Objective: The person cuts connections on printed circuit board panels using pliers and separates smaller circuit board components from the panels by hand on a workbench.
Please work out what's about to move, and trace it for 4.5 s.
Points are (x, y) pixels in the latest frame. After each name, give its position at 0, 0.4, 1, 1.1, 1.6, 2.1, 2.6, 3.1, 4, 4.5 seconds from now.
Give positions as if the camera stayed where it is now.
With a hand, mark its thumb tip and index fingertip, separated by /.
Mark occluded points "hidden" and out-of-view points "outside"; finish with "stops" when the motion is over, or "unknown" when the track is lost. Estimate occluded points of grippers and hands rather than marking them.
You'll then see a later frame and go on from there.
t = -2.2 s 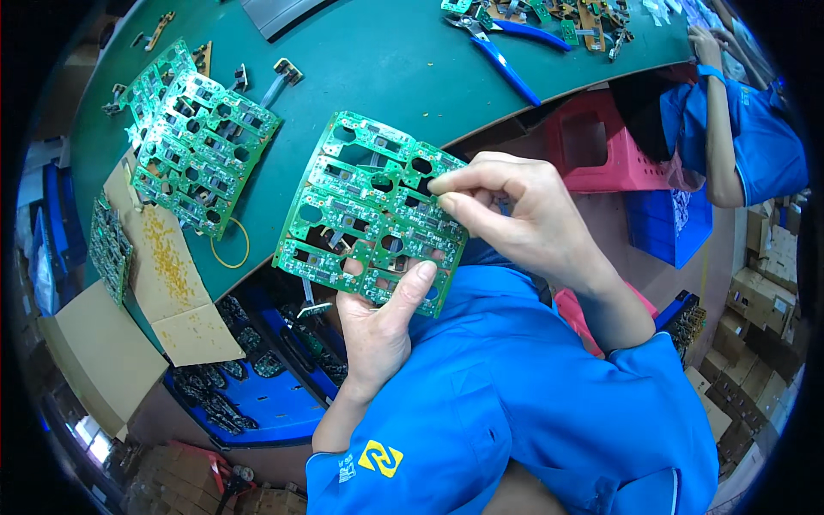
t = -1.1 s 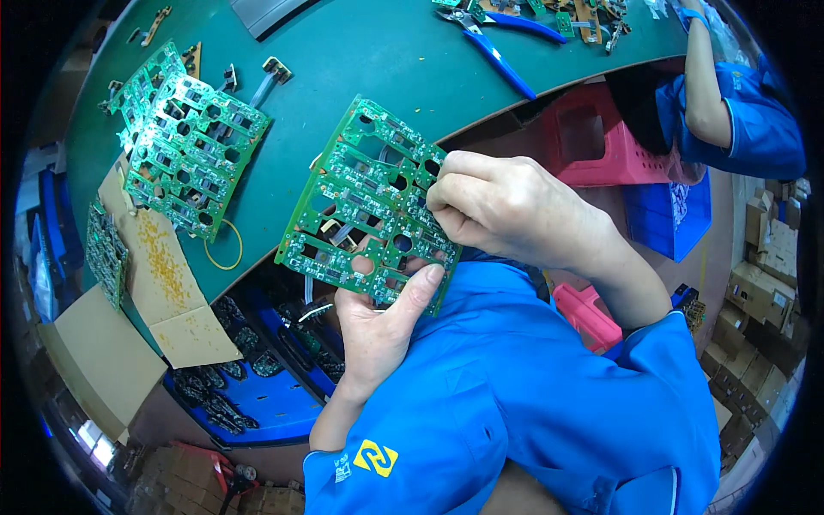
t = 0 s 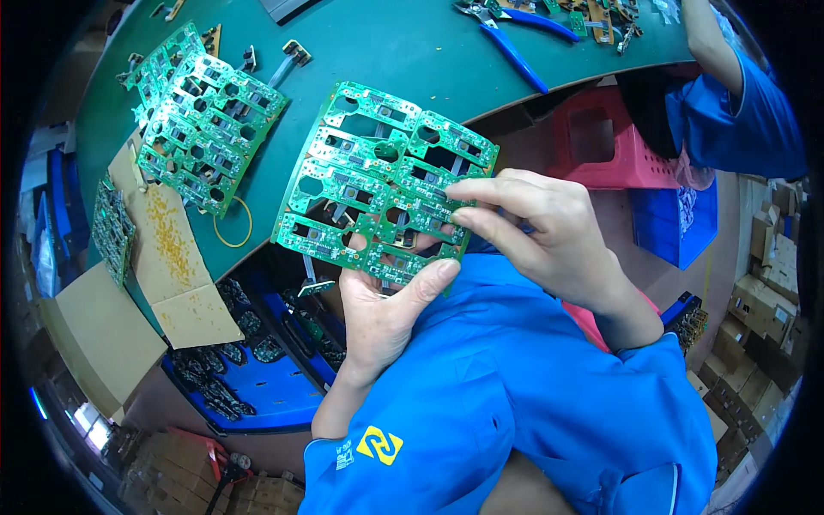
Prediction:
green circuit board panel: (384, 184) (390, 182) (396, 183) (401, 181) (406, 180) (415, 178) (415, 178) (421, 176) stops
left hand: (449, 269)/(415, 217) (453, 267)/(422, 219) (448, 261)/(411, 213) (449, 259)/(410, 209) (452, 260)/(407, 205) (471, 262)/(439, 214) (475, 265)/(444, 217) (482, 266)/(454, 219) stops
right hand: (474, 215)/(460, 193) (472, 210)/(455, 195) (562, 184)/(544, 196) (563, 192)/(545, 198) (580, 198)/(586, 207) (504, 227)/(498, 215) (485, 225)/(481, 209) (491, 224)/(489, 212) stops

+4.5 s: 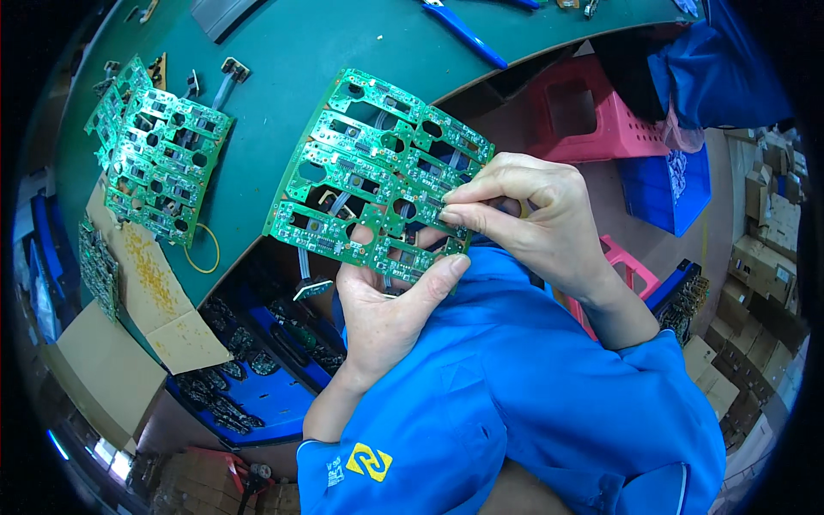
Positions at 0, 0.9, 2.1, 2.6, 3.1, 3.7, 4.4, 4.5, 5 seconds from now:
green circuit board panel: (380, 176) (381, 177) (379, 176) (376, 175) (376, 174) (379, 181) (382, 191) (384, 196) (404, 195)
right hand: (461, 217)/(457, 210) (462, 219)/(454, 203) (462, 216)/(455, 204) (456, 216)/(451, 204) (458, 212)/(454, 207) (460, 209)/(454, 205) (466, 225)/(453, 217) (460, 237)/(443, 229) (464, 248)/(452, 243)

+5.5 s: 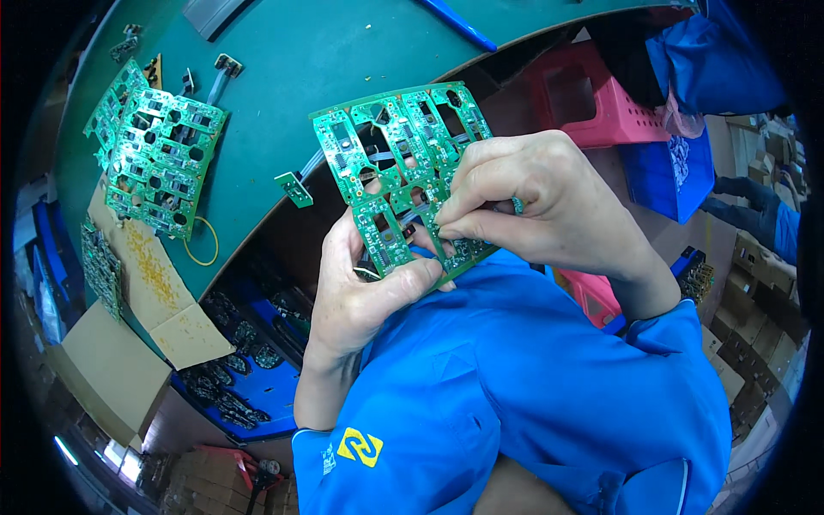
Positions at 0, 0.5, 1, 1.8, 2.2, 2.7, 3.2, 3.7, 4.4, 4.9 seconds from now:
green circuit board panel: (412, 178) (414, 175) (419, 178) (416, 179) (421, 183) (415, 177) (411, 179) (396, 158) (370, 131) (392, 139)
left hand: (435, 265)/(425, 197) (435, 262)/(426, 191) (433, 267)/(429, 195) (435, 269)/(429, 200) (438, 271)/(430, 200) (433, 263)/(422, 192) (427, 270)/(416, 198) (423, 259)/(391, 183) (412, 228)/(366, 153) (297, 279)/(305, 201)
right hand: (466, 230)/(456, 222) (467, 224)/(457, 215) (471, 233)/(465, 225) (464, 234)/(461, 226) (466, 236)/(461, 229) (467, 231)/(458, 225) (477, 227)/(457, 221) (524, 226)/(516, 220) (465, 206)/(449, 191) (486, 180)/(477, 183)

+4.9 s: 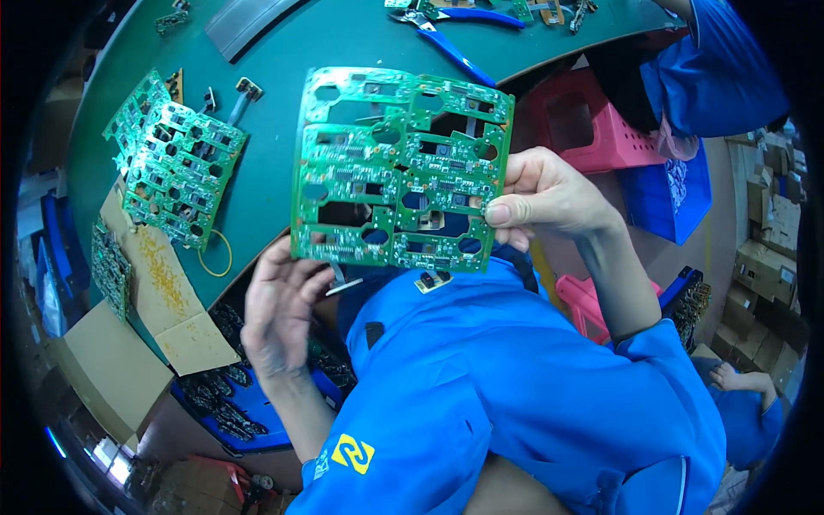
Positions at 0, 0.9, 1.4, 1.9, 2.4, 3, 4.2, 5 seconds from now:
green circuit board panel: (402, 167) (368, 194) (366, 191) (369, 191) (367, 187) (363, 186) (351, 178) (333, 174)
left hand: (308, 291)/(318, 220) (400, 270)/(383, 216) (413, 270)/(393, 214) (421, 272)/(394, 211) (421, 272)/(390, 206) (420, 275)/(391, 212) (386, 244)/(373, 204) (384, 242)/(359, 195)
right hand: (485, 207)/(477, 210) (472, 217)/(475, 199) (470, 215)/(474, 195) (468, 214)/(472, 197) (465, 208)/(469, 194) (466, 211)/(470, 197) (434, 190)/(437, 183) (416, 179)/(420, 173)

